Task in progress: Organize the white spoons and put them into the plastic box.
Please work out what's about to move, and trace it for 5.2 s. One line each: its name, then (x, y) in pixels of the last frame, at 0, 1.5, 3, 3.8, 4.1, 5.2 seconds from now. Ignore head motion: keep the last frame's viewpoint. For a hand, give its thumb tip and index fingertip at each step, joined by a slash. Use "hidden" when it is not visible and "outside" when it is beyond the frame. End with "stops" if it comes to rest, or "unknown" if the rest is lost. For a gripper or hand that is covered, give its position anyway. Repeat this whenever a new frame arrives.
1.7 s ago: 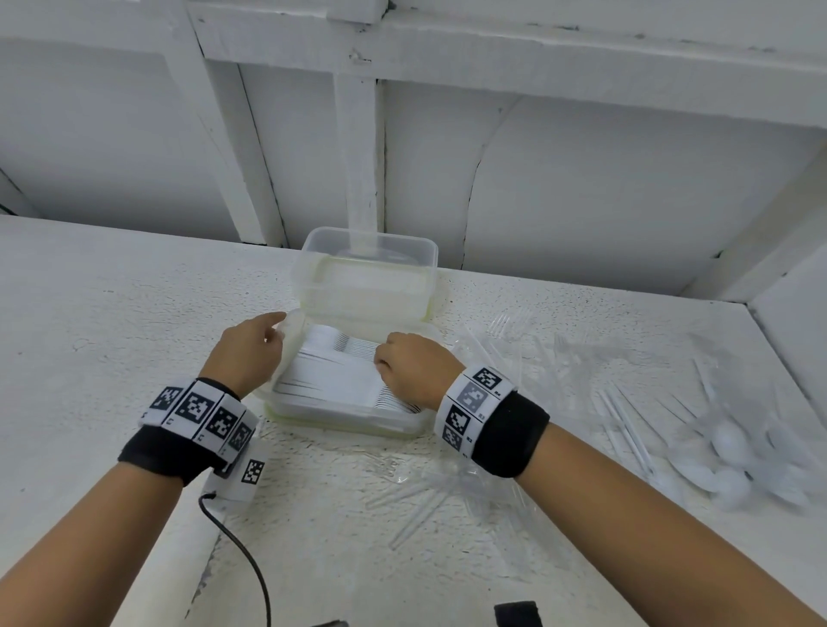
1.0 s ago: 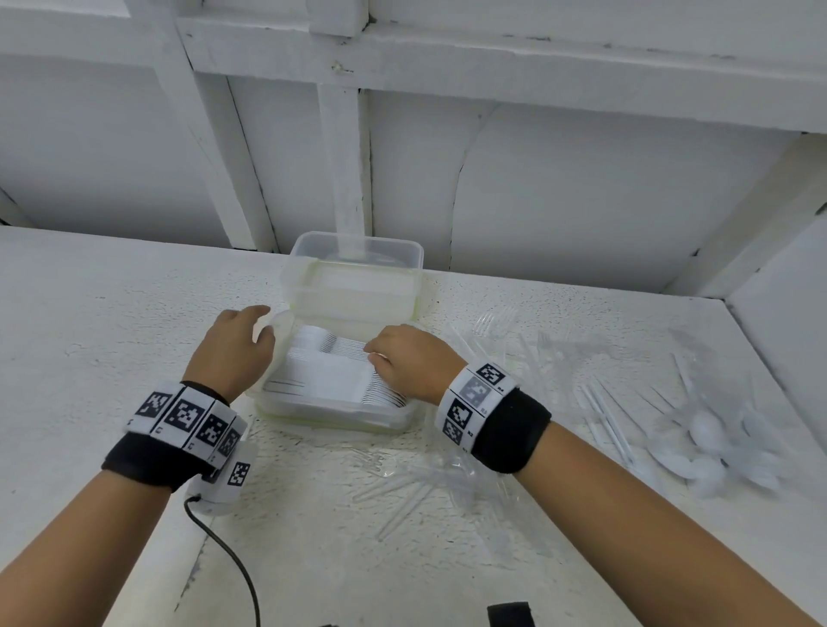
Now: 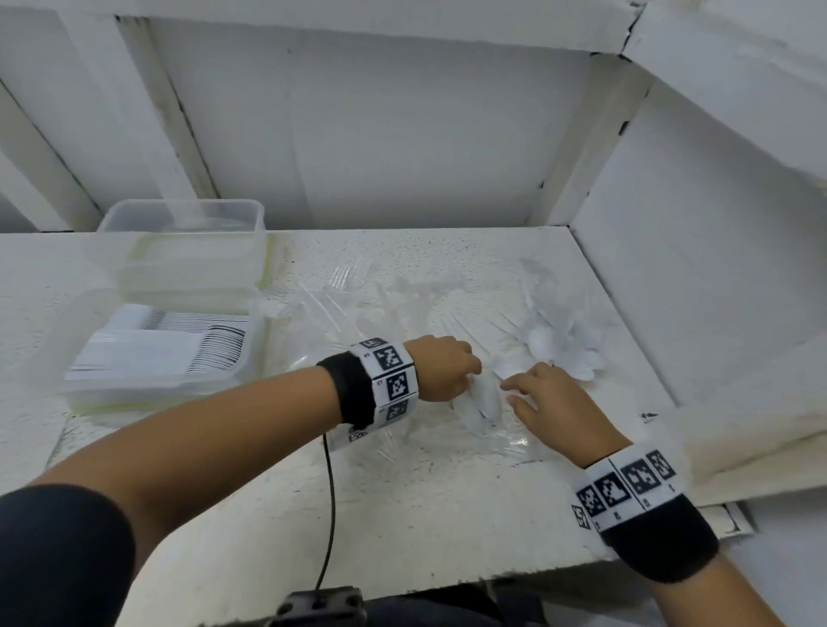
bunch of white plastic spoons: (481, 394) (494, 349) (452, 279) (434, 288) (453, 285) (489, 335)
bunch of white plastic spoons: hidden (543, 312) (499, 361) (508, 337) (590, 275) (587, 299)
left hand: (469, 377)/(476, 367) (481, 356)/(479, 345) (467, 284)/(467, 292) (443, 294)/(445, 308) (462, 300)/(455, 300) (461, 333)/(463, 333)
right hand: (508, 395)/(499, 382) (563, 300)/(561, 300) (502, 386)/(517, 397) (520, 370)/(527, 373) (573, 282)/(572, 307) (575, 326)/(567, 328)

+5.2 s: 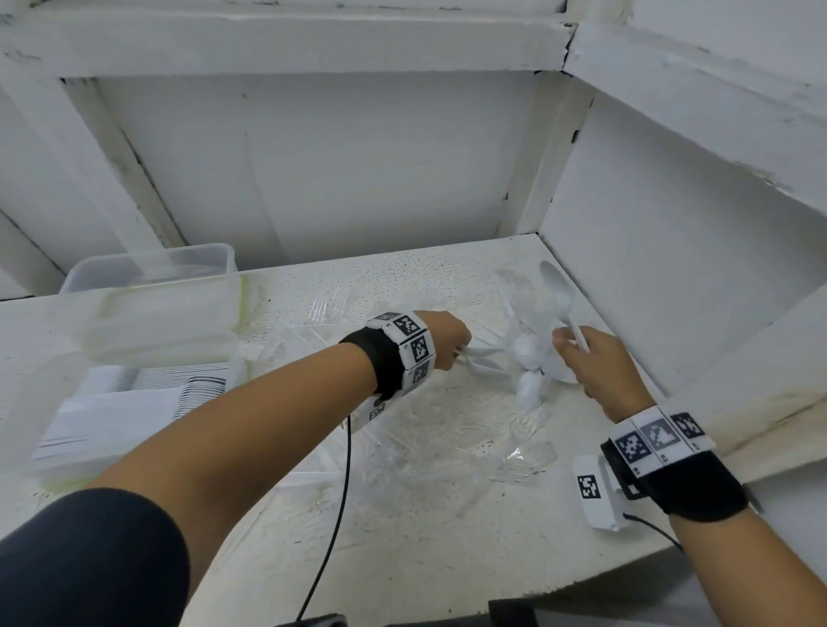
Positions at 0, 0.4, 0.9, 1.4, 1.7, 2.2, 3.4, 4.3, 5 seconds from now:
bunch of white plastic spoons: (476, 350) (455, 360) (414, 341) (359, 316) (309, 305) (265, 340) (286, 391) (287, 373) (292, 360)
bunch of white plastic spoons: (565, 304) (515, 315) (482, 328) (463, 290) (422, 265) (339, 257) (333, 284) (344, 295) (296, 318)
left hand: (447, 352)/(449, 352) (422, 342)/(421, 349) (388, 329)/(390, 334) (367, 325)/(366, 331) (327, 319)/(323, 320) (291, 341)/(290, 349) (280, 332)/(290, 376) (289, 346)/(318, 362) (297, 350)/(312, 355)
right hand: (557, 332)/(550, 334) (526, 343)/(533, 351) (502, 354)/(511, 358) (454, 338)/(457, 331) (415, 317)/(388, 313) (309, 288)/(320, 294) (310, 327)/(305, 334) (334, 314)/(342, 311) (308, 347)/(306, 355)

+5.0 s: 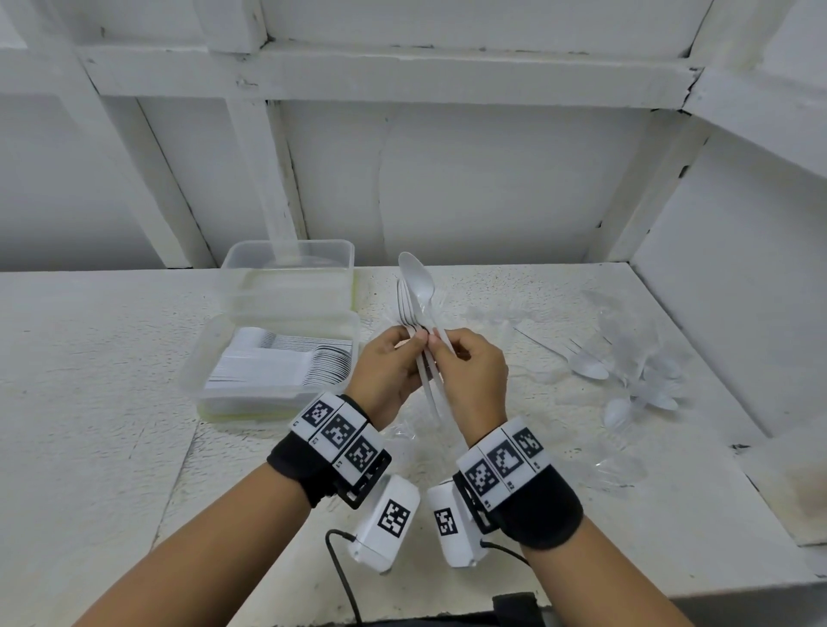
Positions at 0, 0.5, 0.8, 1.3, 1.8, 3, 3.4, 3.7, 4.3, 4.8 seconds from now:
bunch of white plastic spoons: (417, 339) (421, 351) (412, 341) (413, 327) (396, 325) (338, 300) (266, 323) (258, 336) (266, 340) hidden
bunch of white plastic spoons: (425, 304) (445, 290) (428, 316) hidden hidden hidden hidden hidden hidden hidden
left hand: (423, 331)/(436, 337) (427, 335)/(433, 344) (420, 326)/(424, 333) (420, 317)/(433, 317) (403, 309)/(421, 316) (271, 340)/(276, 340) (287, 361)/(284, 376) (285, 363)/(286, 379) (211, 329)/(209, 315) (208, 330)/(208, 316)
right hand: (433, 329)/(428, 337) (452, 322)/(439, 328) (453, 327)/(448, 326) (425, 336)/(420, 334) (411, 354)/(396, 320) (365, 305)/(362, 297) (289, 321)/(289, 311) (291, 340)/(293, 332) (299, 338)/(299, 344) (298, 336)/(297, 344)

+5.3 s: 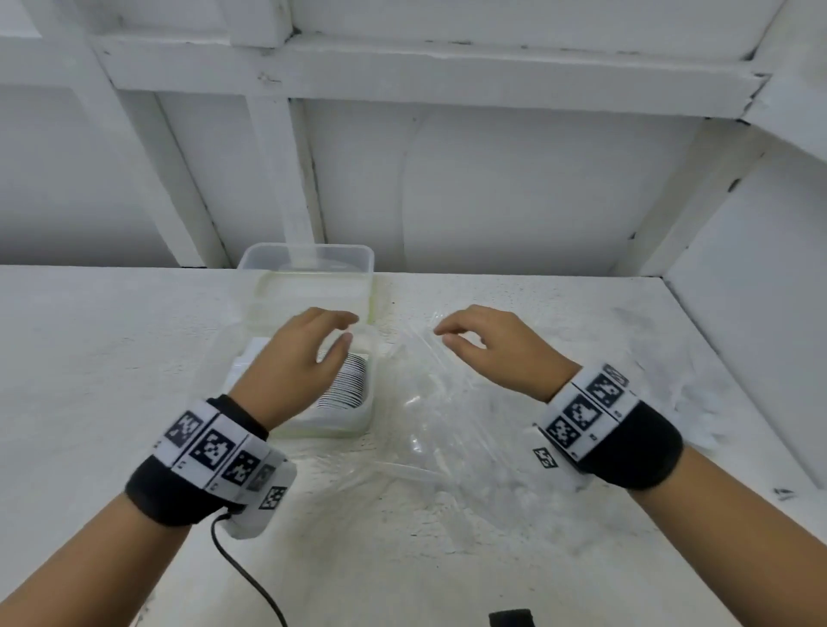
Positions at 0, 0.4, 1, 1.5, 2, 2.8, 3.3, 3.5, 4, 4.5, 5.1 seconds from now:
bunch of white plastic spoons: hidden hidden (617, 392) (626, 377) (565, 352) (553, 349) (585, 361) (582, 367) (582, 363) (657, 388) (668, 418)
bunch of white plastic spoons: hidden hidden hidden hidden hidden (704, 324) (664, 430) (643, 440) (726, 368) (783, 361) (781, 373)
left hand: (352, 335)/(357, 319) (556, 378)/(558, 372) (573, 395)/(568, 396) (608, 402)/(605, 366) (563, 362)/(557, 364) (556, 362)/(551, 354) (585, 371)/(569, 368) (579, 377)/(562, 376) (577, 375)/(557, 381) (639, 389)/(623, 389) (635, 405)/(632, 403)
right hand: (444, 333)/(433, 330) (613, 395)/(602, 395) (627, 402)/(619, 389) (630, 359)/(638, 376) (654, 438)/(619, 432) (717, 304)/(704, 305) (653, 444)/(657, 420) (674, 440)/(669, 435) (733, 351)/(730, 381) (746, 367)/(758, 359) (762, 399)/(742, 412)

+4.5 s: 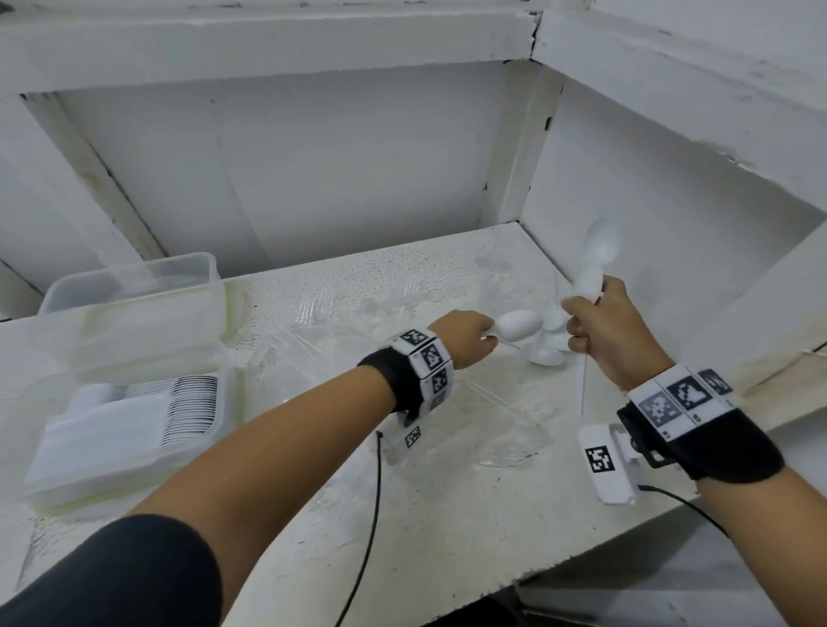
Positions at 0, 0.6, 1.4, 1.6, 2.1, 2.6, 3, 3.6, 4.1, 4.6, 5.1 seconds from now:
bunch of white plastic spoons: (510, 327) (529, 352) (440, 338) (483, 320) (481, 310) (478, 298) (476, 287) (188, 349) (195, 363) (209, 351) (234, 334)
bunch of white plastic spoons: (593, 278) (598, 288) (579, 275) (597, 198) (472, 202) (474, 186) (472, 82) (374, 278) (281, 361) (283, 352) (294, 326)
left hand: (494, 333)/(485, 336) (499, 347)/(499, 346) (424, 342)/(423, 352) (470, 331)/(467, 329) (549, 333)/(546, 333) (550, 309)/(548, 301) (462, 297)/(455, 300) (220, 342)/(215, 354) (231, 352)/(235, 362) (226, 322)/(249, 346) (242, 329)/(247, 344)
right hand: (567, 290)/(577, 281) (589, 315)/(575, 330) (589, 306)/(593, 300) (601, 224)/(608, 236) (501, 194)/(501, 194) (498, 188)/(499, 186) (458, 114)/(465, 98) (346, 276)/(339, 283) (250, 375)/(244, 384) (249, 361)/(246, 352) (262, 323)/(264, 332)

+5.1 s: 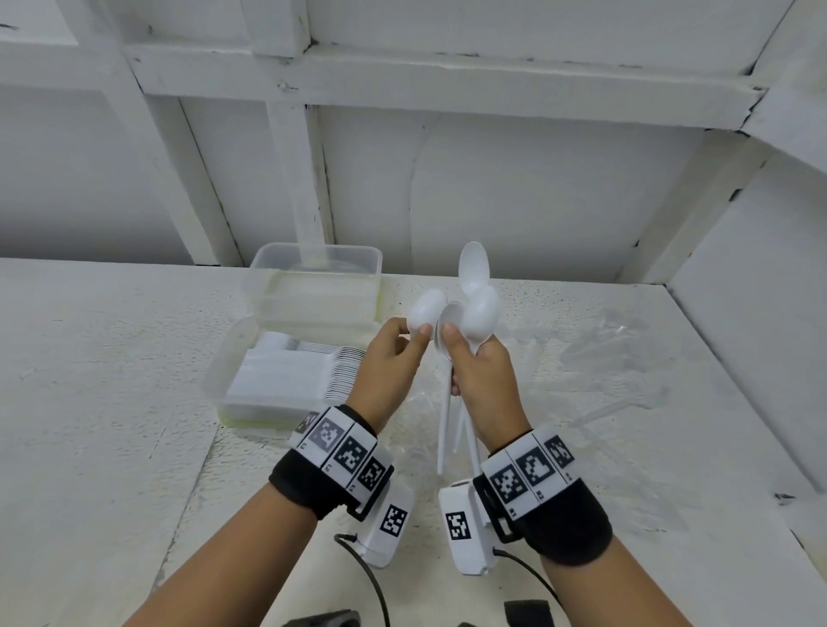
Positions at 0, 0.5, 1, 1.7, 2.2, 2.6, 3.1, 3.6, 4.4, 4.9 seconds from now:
bunch of white plastic spoons: (421, 323) (434, 334) (430, 351) (433, 360) (431, 360) (428, 359) (410, 362) (388, 352) (421, 370) (415, 353)
bunch of white plastic spoons: (470, 330) (473, 330) (478, 331) (465, 326) (464, 319) (454, 313) (464, 325) (466, 356) hidden hidden
left hand: (429, 321)/(429, 335) (424, 337)/(444, 327) (424, 321)/(445, 324) (443, 333)/(455, 347) (433, 329)/(447, 340) (418, 338)/(433, 344) (416, 342)/(419, 328) (384, 323)/(389, 319) (406, 331)/(456, 360) (436, 335)/(434, 340)
right hand: (448, 320)/(440, 328) (453, 322)/(441, 346) (460, 320)/(458, 322) (444, 328)/(439, 346) (450, 314)/(441, 321) (437, 326)/(448, 330) (456, 326)/(442, 339) (442, 341)/(428, 358) (420, 350)/(416, 356) (441, 326)/(437, 339)

